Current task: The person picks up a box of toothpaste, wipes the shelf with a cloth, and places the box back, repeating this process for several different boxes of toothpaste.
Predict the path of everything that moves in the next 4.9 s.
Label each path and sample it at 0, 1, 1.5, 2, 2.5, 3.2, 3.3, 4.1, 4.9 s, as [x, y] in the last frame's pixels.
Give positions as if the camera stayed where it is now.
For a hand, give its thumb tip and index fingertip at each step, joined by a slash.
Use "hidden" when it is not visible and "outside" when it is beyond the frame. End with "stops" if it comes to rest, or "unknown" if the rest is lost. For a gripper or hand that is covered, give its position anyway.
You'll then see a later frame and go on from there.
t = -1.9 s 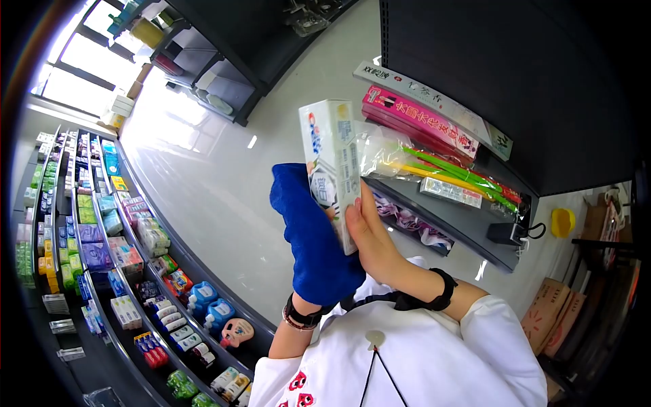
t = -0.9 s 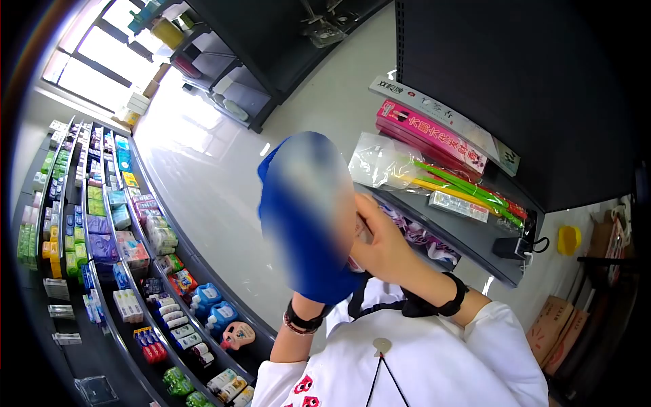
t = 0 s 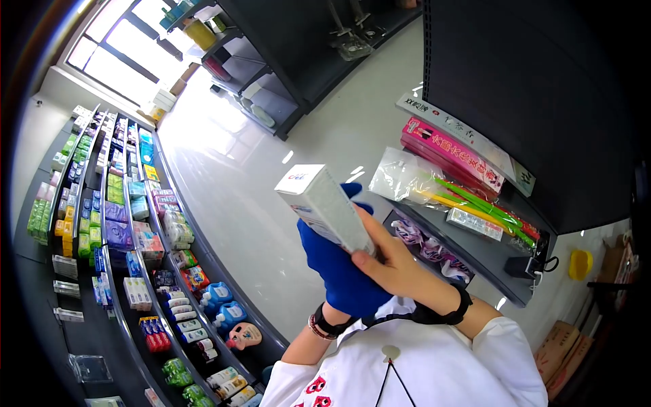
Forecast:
blue cleaning cloth: [341, 270] [285, 237] [263, 289] [206, 345] [203, 361] [211, 392] [218, 398] outside outside
white and peach Crest toothpaste box: [325, 211] [331, 242] [293, 229] [207, 300] [172, 333] [144, 359] [139, 372] outside outside
left hand: [341, 225]/[323, 197] [321, 214]/[300, 196] [295, 259]/[258, 245] [217, 322]/[195, 321] [205, 347]/[197, 346] [206, 379]/[202, 380] [212, 384]/[208, 386] outside [211, 401]/[216, 406]
right hand: [353, 251]/[352, 201] [350, 270]/[339, 227] [263, 273]/[261, 250] [202, 318]/[208, 313] [180, 345]/[175, 331] [145, 352]/[143, 351] [140, 364]/[137, 363] [147, 402]/[145, 406] [143, 400]/[139, 405]

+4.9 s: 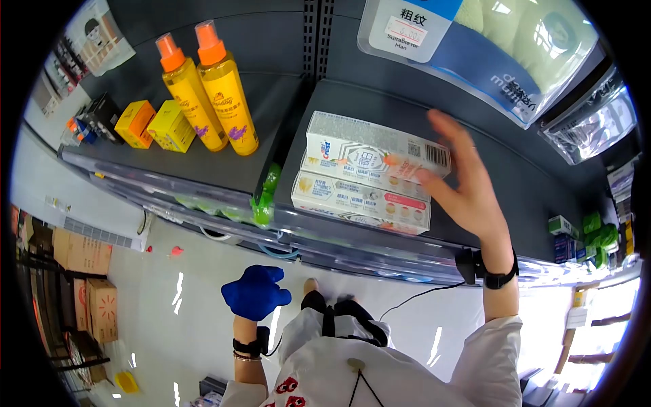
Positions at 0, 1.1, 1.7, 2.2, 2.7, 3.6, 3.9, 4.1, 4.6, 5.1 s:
blue cleaning cloth: [255, 292] outside outside outside outside outside outside outside outside [363, 385]
white and peach Crest toothpaste box: outside outside outside outside outside outside outside outside outside [384, 389]
left hand: [285, 291]/[279, 271] outside outside outside outside outside outside outside outside [381, 381]/[385, 367]
right hand: [424, 173]/[427, 124] outside outside outside outside outside outside outside outside outside/[388, 390]

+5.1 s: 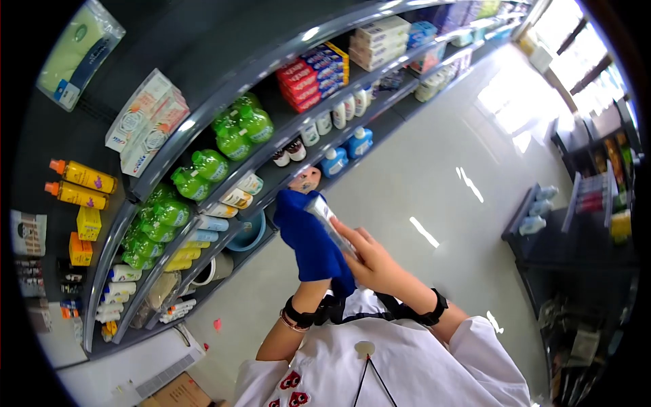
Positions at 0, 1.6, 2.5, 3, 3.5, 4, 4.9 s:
blue cleaning cloth: [310, 239] [179, 235] [156, 227] [178, 249] [185, 262] [178, 262] [224, 196]
white and peach Crest toothpaste box: [332, 224] [184, 205] [182, 220] [107, 130] [127, 132] [143, 123] [138, 113]
left hand: [316, 218]/[313, 206] [206, 216]/[176, 197] [152, 212]/[166, 189] [189, 236]/[186, 233] [195, 253]/[193, 245] [183, 250]/[184, 243] [242, 187]/[257, 148]
right hand: [341, 254]/[334, 220] [184, 221]/[189, 196] [177, 231]/[164, 203] [117, 137]/[97, 115] [138, 129]/[117, 121] [152, 111]/[141, 90] [288, 183]/[268, 165]

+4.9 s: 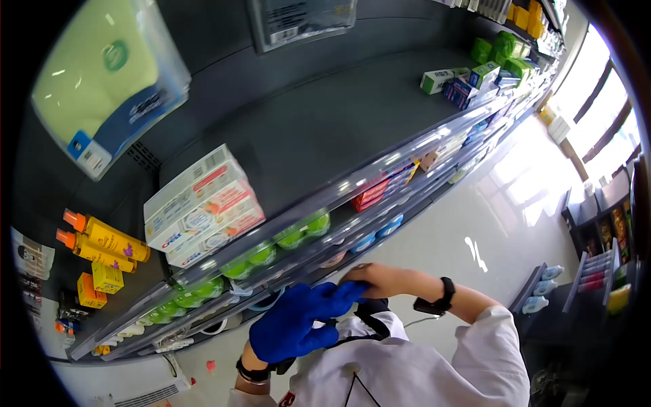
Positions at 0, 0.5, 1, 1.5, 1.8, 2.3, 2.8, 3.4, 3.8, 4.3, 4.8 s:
blue cleaning cloth: [300, 318] [411, 228] [339, 154] [376, 132] [428, 112] [368, 142] [286, 146] [356, 104] [395, 113] [430, 182] [421, 229]
left hand: [339, 332]/[360, 300] [331, 271]/[346, 264] [313, 189]/[300, 165] [382, 149]/[373, 153] [429, 132]/[424, 128] [366, 163]/[360, 168] [321, 166]/[307, 175] [384, 126]/[365, 130] [378, 129]/[369, 132] [364, 240]/[355, 225] [454, 236]/[451, 220]
right hand: [356, 304]/[336, 282] [469, 197]/[461, 182] [389, 147]/[376, 129] [407, 138]/[401, 125] [447, 111]/[443, 99] [407, 142]/[375, 126] [294, 139]/[249, 143] [375, 90]/[356, 69] [431, 111]/[399, 98] [501, 160]/[492, 131] [451, 112]/[444, 78]

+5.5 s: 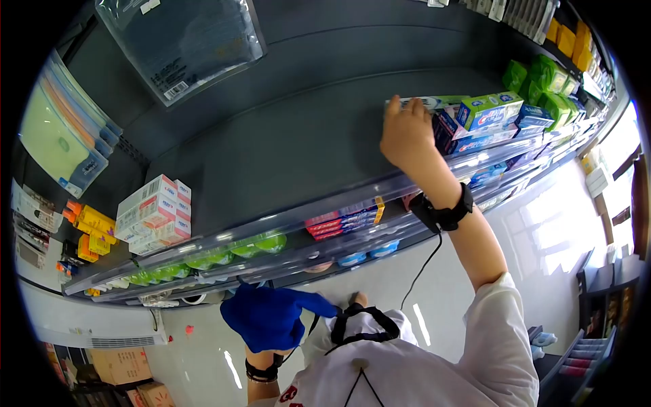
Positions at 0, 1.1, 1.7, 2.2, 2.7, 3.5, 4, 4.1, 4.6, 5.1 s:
blue cleaning cloth: [270, 315] [340, 294] [310, 275] [306, 293] [333, 290] [311, 301] [236, 314] [225, 321] [202, 328] [193, 310]
white and green toothpaste box: [430, 104] [335, 219] [361, 296] [318, 275] [325, 215] [332, 273] [287, 297] [276, 295] [253, 189] [253, 194]
left hand: [282, 310]/[272, 293] [380, 273]/[366, 251] [341, 266]/[323, 236] [281, 276]/[294, 239] [403, 264]/[375, 240] [355, 271]/[323, 247] [232, 302]/[228, 283] [223, 306]/[220, 290] [197, 315]/[199, 308] [200, 302]/[202, 296]
right hand: [393, 128]/[399, 91] [350, 255]/[352, 198] [382, 328]/[356, 278] [384, 270]/[360, 267] [350, 289]/[373, 225] [361, 295]/[360, 247] [317, 320]/[311, 273] [308, 308]/[286, 250] [269, 200]/[260, 158] [259, 196]/[261, 167]

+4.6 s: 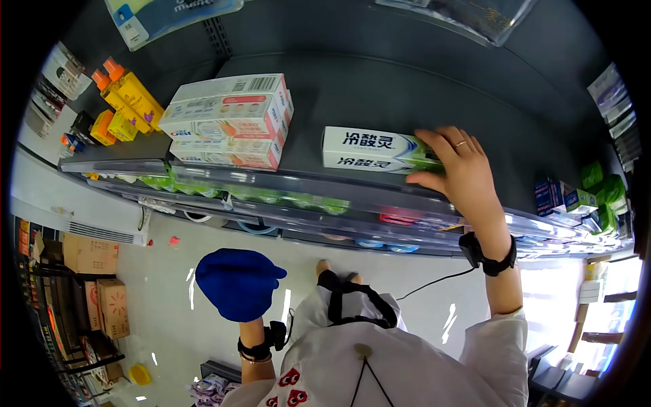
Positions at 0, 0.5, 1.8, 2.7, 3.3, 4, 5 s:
blue cleaning cloth: [238, 283] [227, 253] [494, 268] [490, 201] [495, 194] [488, 191] [499, 262]
white and green toothpaste box: [387, 152] [388, 158] [398, 158] stops
left hand: [241, 267]/[239, 254] [244, 248]/[244, 237] [504, 293]/[508, 241] [505, 228]/[517, 205] [510, 214]/[516, 196] [497, 229]/[504, 202] [478, 267]/[481, 256]
right hand: [411, 177]/[424, 129] [409, 170]/[423, 140] [517, 273]/[519, 253] [469, 168]/[458, 138] [506, 194]/[511, 150] [504, 166]/[504, 153] [536, 255]/[529, 228]

